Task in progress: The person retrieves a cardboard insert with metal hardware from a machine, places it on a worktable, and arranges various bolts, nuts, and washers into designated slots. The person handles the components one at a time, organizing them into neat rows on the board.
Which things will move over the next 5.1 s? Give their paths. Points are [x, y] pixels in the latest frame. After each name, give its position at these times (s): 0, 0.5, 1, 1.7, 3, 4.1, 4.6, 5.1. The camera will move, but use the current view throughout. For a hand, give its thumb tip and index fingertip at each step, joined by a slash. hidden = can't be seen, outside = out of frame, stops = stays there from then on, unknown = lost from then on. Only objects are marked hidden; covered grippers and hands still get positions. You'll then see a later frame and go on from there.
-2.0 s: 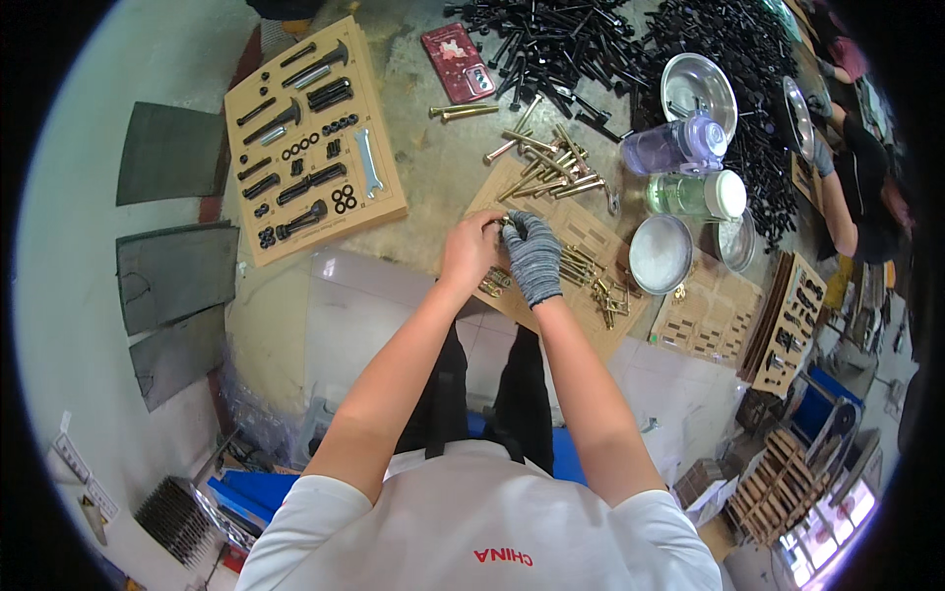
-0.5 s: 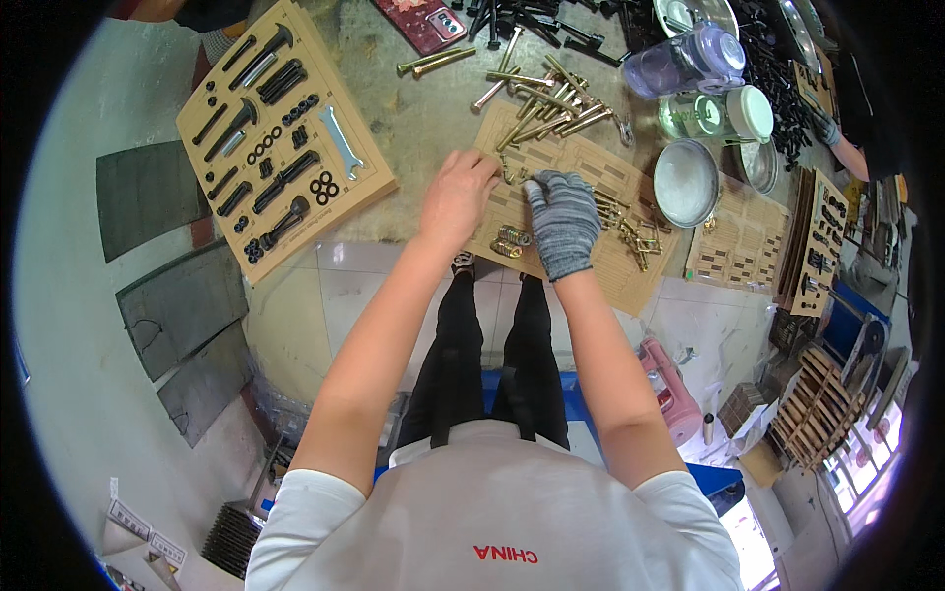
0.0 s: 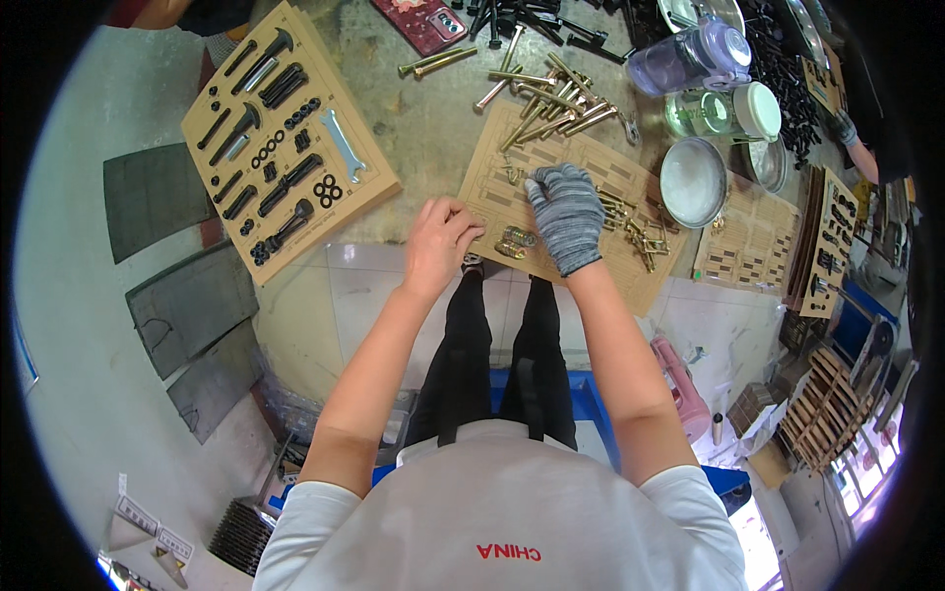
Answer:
short brass bolt: [526, 177] [483, 219] [483, 221] hidden hidden [474, 221] stops
short brass bolt: hidden hidden [523, 179] [482, 220] stops
short brass bolt: [512, 177] [512, 177] [512, 177] [512, 177] [512, 175] [468, 237] stops
short brass bolt: hidden [505, 167] [505, 167] [505, 167] [505, 167] [505, 167] [499, 167] [486, 239]
left hand: [479, 232]/[475, 224] [476, 232]/[472, 222] [474, 231]/[469, 219] [476, 233]/[476, 212] [500, 176]/[506, 163] [461, 232]/[458, 225] [486, 169]/[489, 160] [468, 233]/[470, 216]
right hand: [529, 185]/[535, 180] [490, 225]/[495, 217] [525, 181]/[533, 177] [494, 227]/[498, 217] [513, 184]/[525, 180] [479, 248]/[480, 242] [503, 179]/[515, 173] [491, 250]/[494, 241]

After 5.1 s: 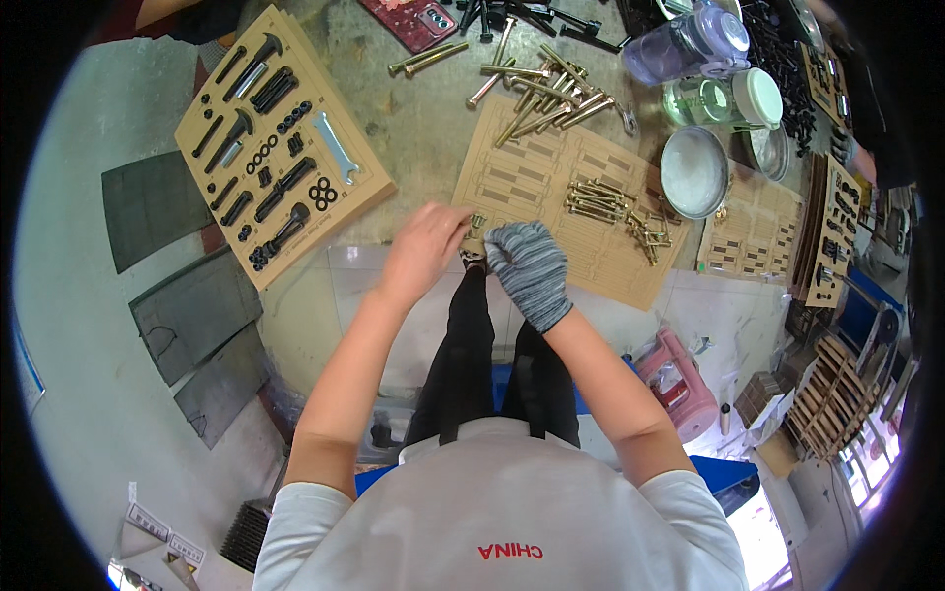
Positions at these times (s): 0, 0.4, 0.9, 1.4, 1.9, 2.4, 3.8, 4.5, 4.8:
plastic-covered cardboard sheet with green dot: [752, 226] [752, 226] [752, 226] [752, 226] [752, 226] [752, 226] [729, 263] [794, 293] [832, 311]
bunch of brass washers: [721, 214] [721, 214] [721, 214] [721, 214] [721, 214] [721, 214] [705, 230] [793, 258] [832, 268]
left hand: [465, 231]/[467, 213] [468, 234]/[473, 218] [463, 253]/[455, 237] [469, 247]/[455, 226] [479, 244]/[476, 230] [710, 254]/[716, 229] [668, 257]/[668, 234] [767, 209]/[763, 189] [803, 206]/[802, 189]
right hand: [490, 247]/[493, 237] [482, 248]/[485, 239] [520, 149]/[531, 146] [485, 238]/[490, 231] [637, 252]/[639, 241] [744, 275]/[740, 277] [709, 319]/[711, 313] [769, 356]/[780, 338] [812, 373]/[819, 364]

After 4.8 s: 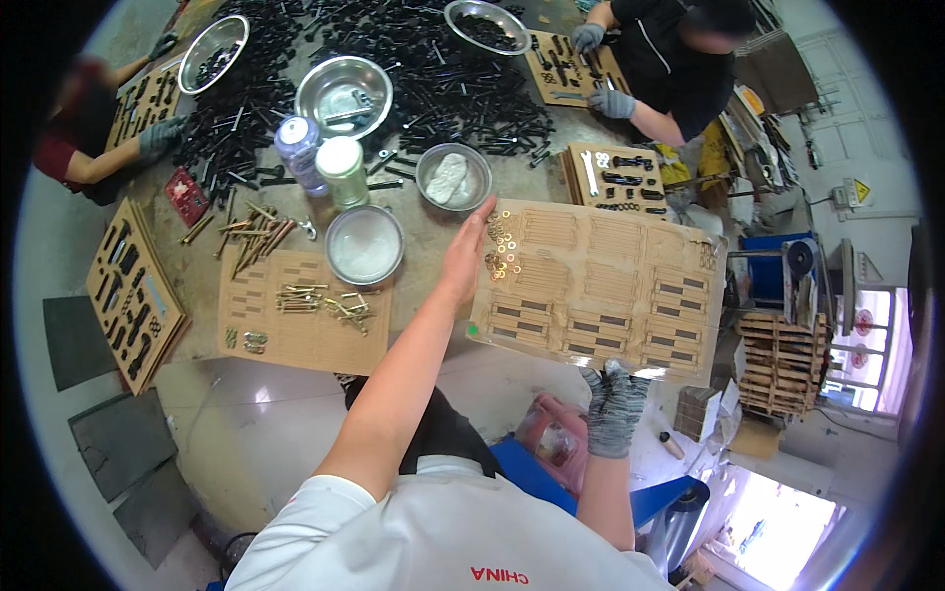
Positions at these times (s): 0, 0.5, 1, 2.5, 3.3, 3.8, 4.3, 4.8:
plastic-covered cardboard sheet with green dot: [598, 288] [640, 268] [641, 267] [415, 325] hidden hidden hidden hidden
shallow metal bowl with white inside: [363, 245] [363, 245] [363, 245] [363, 245] [384, 239] [444, 245] [467, 251] [453, 251]
left hand: [478, 212]/[493, 197] [498, 221]/[518, 208] [500, 228]/[522, 216] [208, 361]/[214, 352] [306, 363]/[311, 368] [312, 361]/[317, 366] [330, 351]/[337, 355] [321, 349]/[327, 358]
right hand: [611, 365]/[630, 350] [633, 351]/[650, 347] [618, 362]/[635, 361] [395, 355]/[392, 354] [424, 255]/[425, 252] [480, 265]/[478, 263] [503, 272]/[501, 268] [474, 296]/[480, 290]

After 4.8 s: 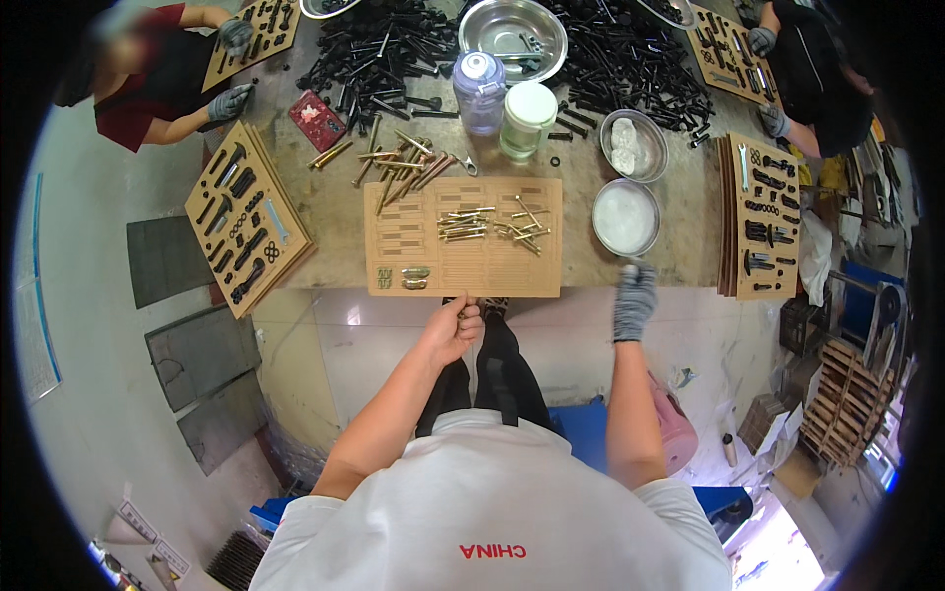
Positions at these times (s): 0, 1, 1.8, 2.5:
bunch of brass washers: hidden [475, 283] [502, 280] hidden
left hand: [464, 291]/[469, 303] [465, 258]/[492, 246] [489, 253]/[526, 245] [500, 314]/[507, 308]
right hand: [626, 265]/[630, 259] [534, 257]/[532, 245] [507, 292]/[520, 279] [520, 337]/[521, 320]

